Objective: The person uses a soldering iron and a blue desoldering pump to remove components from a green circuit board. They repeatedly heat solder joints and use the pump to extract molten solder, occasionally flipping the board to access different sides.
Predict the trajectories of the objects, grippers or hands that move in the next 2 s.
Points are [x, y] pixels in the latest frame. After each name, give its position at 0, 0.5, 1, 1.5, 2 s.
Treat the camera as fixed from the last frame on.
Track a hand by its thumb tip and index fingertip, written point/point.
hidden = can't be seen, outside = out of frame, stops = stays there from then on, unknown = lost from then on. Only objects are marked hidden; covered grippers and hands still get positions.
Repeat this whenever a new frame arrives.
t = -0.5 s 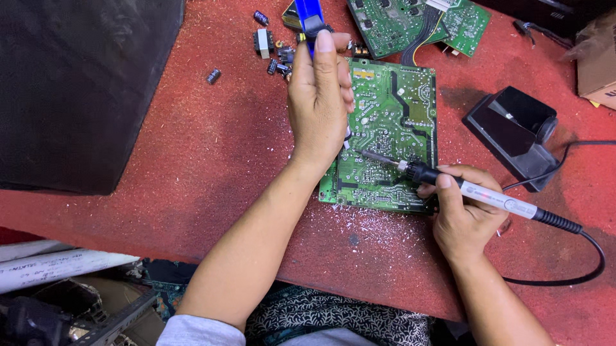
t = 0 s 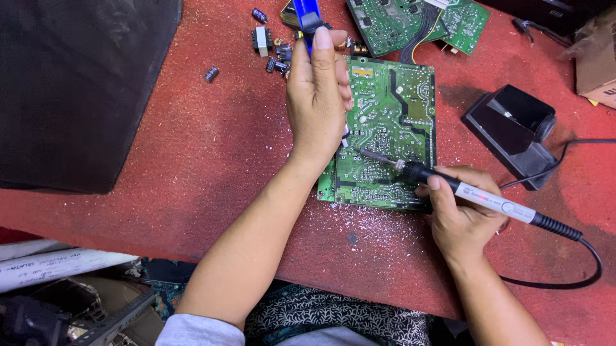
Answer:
blue desoldering pump: [312, 28] [315, 29] [318, 29] [323, 29] [326, 29]
left hand: [318, 39]/[343, 41] [323, 40]/[344, 41] [327, 40]/[347, 41] [332, 41]/[352, 42] [335, 41]/[356, 42]

